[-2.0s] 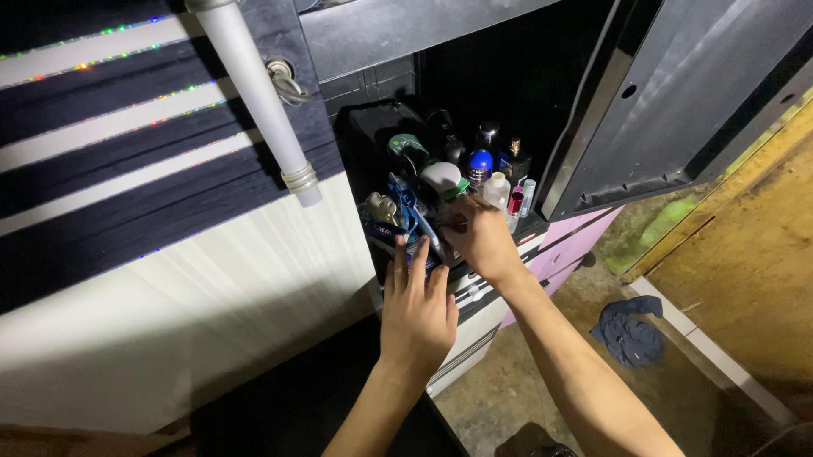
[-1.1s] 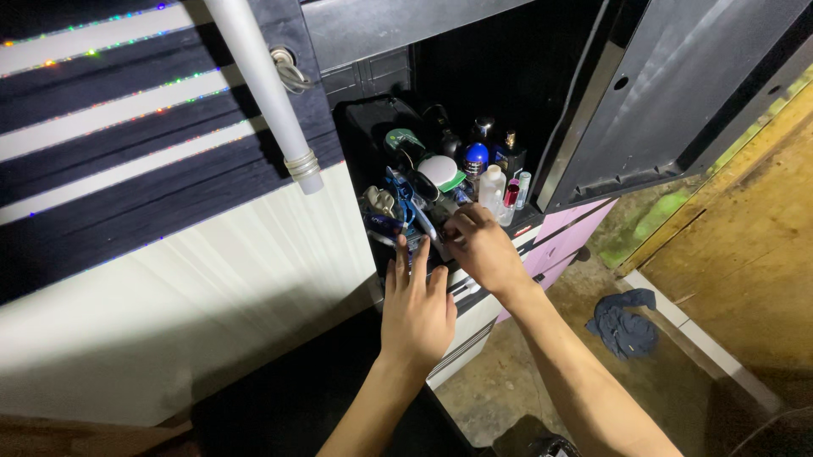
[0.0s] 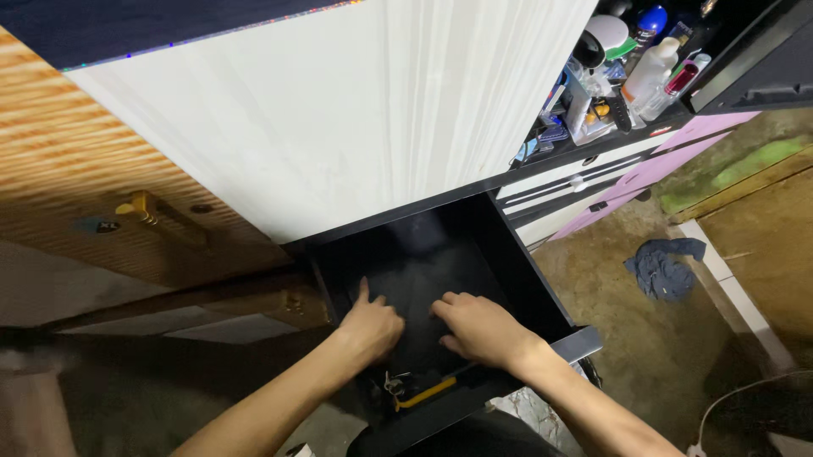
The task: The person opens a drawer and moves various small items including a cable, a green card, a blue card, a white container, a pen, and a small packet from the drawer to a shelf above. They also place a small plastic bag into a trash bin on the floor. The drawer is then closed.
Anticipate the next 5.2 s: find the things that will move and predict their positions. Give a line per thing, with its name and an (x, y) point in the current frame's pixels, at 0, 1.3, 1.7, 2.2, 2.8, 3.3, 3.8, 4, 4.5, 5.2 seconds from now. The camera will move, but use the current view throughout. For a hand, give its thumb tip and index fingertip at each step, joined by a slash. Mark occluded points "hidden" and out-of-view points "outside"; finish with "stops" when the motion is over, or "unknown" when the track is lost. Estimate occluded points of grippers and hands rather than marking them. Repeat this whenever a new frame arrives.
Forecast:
black binder clip: hidden (450, 321) (538, 253) (631, 239) (616, 237) (630, 143) hidden hidden hidden hidden
left hand: (384, 338)/(385, 331) (437, 323)/(432, 321) (523, 255)/(528, 261) (606, 243)/(614, 239) (612, 239)/(599, 230) (585, 211)/(587, 178) (590, 185)/(597, 143) (589, 182)/(597, 139) (585, 191)/(594, 150) (408, 301)/(413, 292)
right hand: (445, 343)/(436, 316) (470, 319)/(467, 304) (554, 290)/(540, 273) (642, 268)/(628, 253) (619, 268)/(635, 241) (629, 162)/(652, 134) (570, 87)/(583, 60) (567, 91)/(581, 66) (569, 88)/(585, 66) (512, 242)/(516, 220)

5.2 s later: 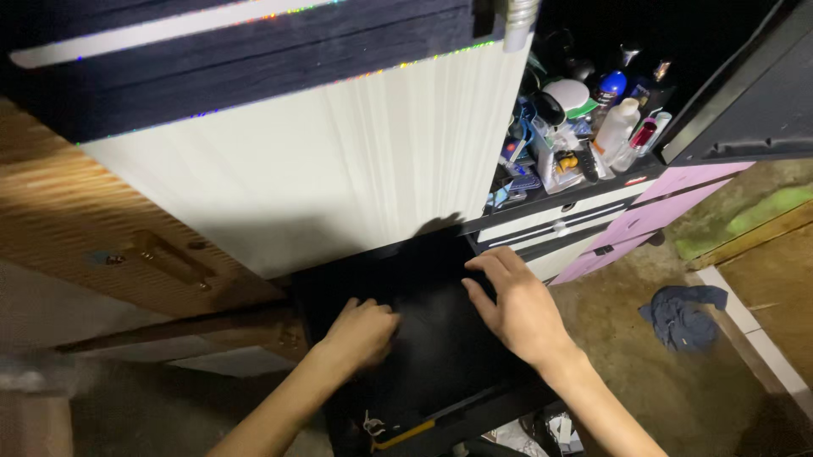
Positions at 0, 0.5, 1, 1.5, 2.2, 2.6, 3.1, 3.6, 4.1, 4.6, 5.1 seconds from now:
black binder clip: hidden hidden hidden (476, 343) (510, 297) (586, 292) (628, 285) (627, 260) (631, 172) hidden hidden
left hand: (382, 341)/(388, 331) (370, 378)/(368, 369) (381, 377)/(380, 371) (463, 342)/(453, 336) (499, 307)/(489, 301) (562, 282)/(549, 281) (619, 278)/(604, 275) (622, 249)/(623, 235) (626, 206)/(623, 178) (626, 201)/(624, 174) (620, 204)/(619, 175)
right hand: (468, 286)/(471, 265) (429, 345)/(430, 321) (469, 348)/(471, 321) (506, 355)/(505, 316) (511, 311)/(505, 302) (581, 310)/(596, 294) (636, 315)/(657, 280) (652, 283)/(657, 268) (652, 181)/(659, 173) (621, 145)/(624, 143) (621, 152)/(622, 147)

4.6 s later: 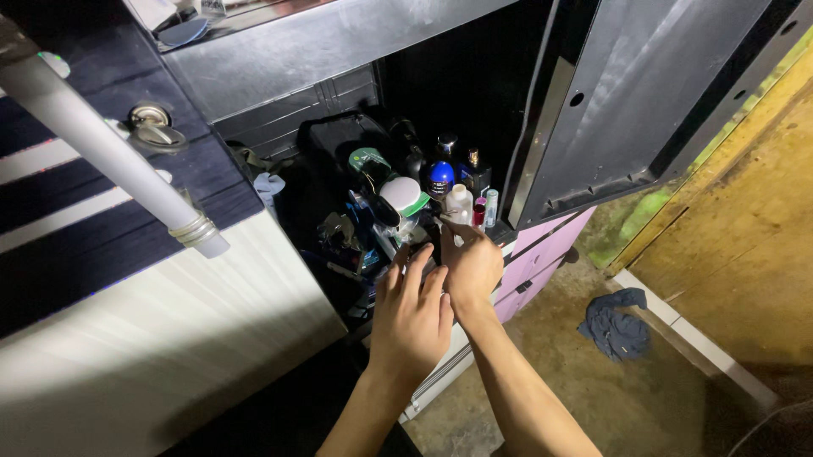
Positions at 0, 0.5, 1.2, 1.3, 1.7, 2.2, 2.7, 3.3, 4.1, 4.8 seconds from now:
black binder clip: hidden hidden hidden hidden hidden (350, 429) (372, 439) (423, 448) (428, 425) (421, 295)
left hand: (446, 298)/(440, 270) (442, 301)/(436, 272) (362, 407)/(359, 394) (361, 422)/(357, 405) (367, 417)/(371, 403) (349, 422)/(349, 415) (346, 430)/(365, 421) outside/(404, 446) (418, 433)/(416, 425) (395, 358)/(378, 317)
right hand: (448, 229)/(453, 225) (447, 238)/(451, 230) (416, 405)/(418, 354) (406, 443)/(406, 383) outside/(397, 434) outside outside/(386, 429) outside/(429, 455) outside/(451, 422) (435, 317)/(448, 292)

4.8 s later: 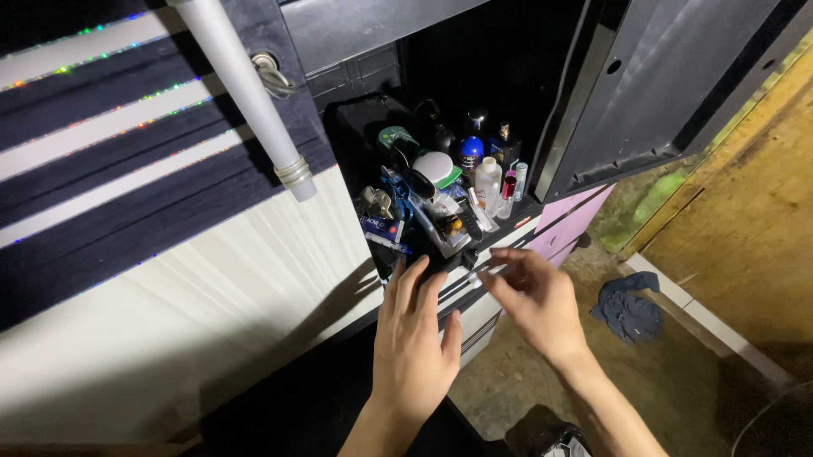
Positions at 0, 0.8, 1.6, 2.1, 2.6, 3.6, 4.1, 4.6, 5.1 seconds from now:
bunch of keys with black fob: hidden hidden hidden outside outside outside (390, 415) (459, 404) (461, 397)
left hand: (455, 314)/(438, 275) (438, 221)/(388, 178) (458, 297)/(436, 243) outside outside outside/(347, 456) (389, 376)/(397, 378) (449, 398)/(448, 410) (473, 380)/(463, 376)
right hand: (486, 279)/(495, 256) (404, 178)/(420, 175) (440, 224)/(449, 202) (387, 447)/(385, 413) outside/(364, 456) outside/(405, 437) (419, 446)/(416, 425) (473, 410)/(469, 402) (470, 402)/(474, 390)

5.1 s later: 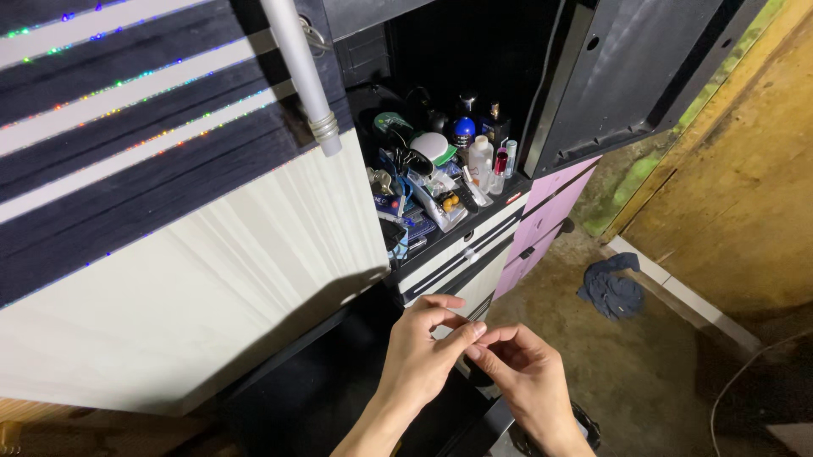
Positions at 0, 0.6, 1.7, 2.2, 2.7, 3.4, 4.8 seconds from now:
bunch of keys with black fob: (471, 340) (463, 315) (405, 242) hidden hidden hidden hidden
yellow disposable razor: outside outside outside outside outside (394, 442) (474, 355)
left hand: (481, 327)/(470, 327) (461, 295)/(449, 297) (425, 316)/(409, 294) (423, 321)/(410, 299) (386, 355)/(373, 333) (393, 449)/(379, 445) (446, 345)/(460, 343)
right hand: (477, 353)/(479, 343) (483, 344)/(481, 332) (401, 239)/(408, 236) (406, 245)/(416, 242) (416, 280)/(423, 266) (407, 405)/(398, 376) (469, 361)/(462, 337)

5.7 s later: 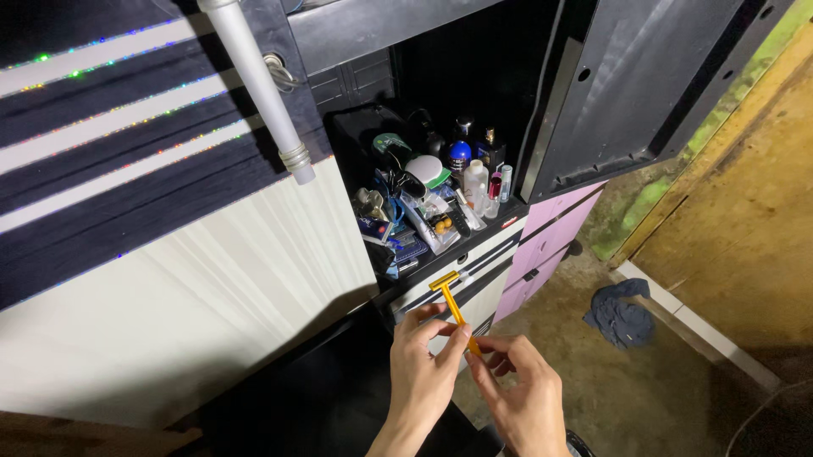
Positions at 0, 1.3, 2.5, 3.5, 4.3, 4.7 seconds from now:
yellow disposable razor: (455, 311) (387, 268) stops
black plastic drawer: (330, 400) (330, 400) outside outside (316, 429) (316, 429)
left hand: (469, 331)/(460, 332) (410, 347)/(399, 329) outside/(275, 446) outside outside/(359, 409) (451, 385)/(439, 333)
right hand: (471, 361)/(481, 342) (390, 277)/(395, 260) (426, 400)/(396, 361) (420, 411)/(400, 374) (427, 455)/(429, 386) (493, 403)/(502, 335)

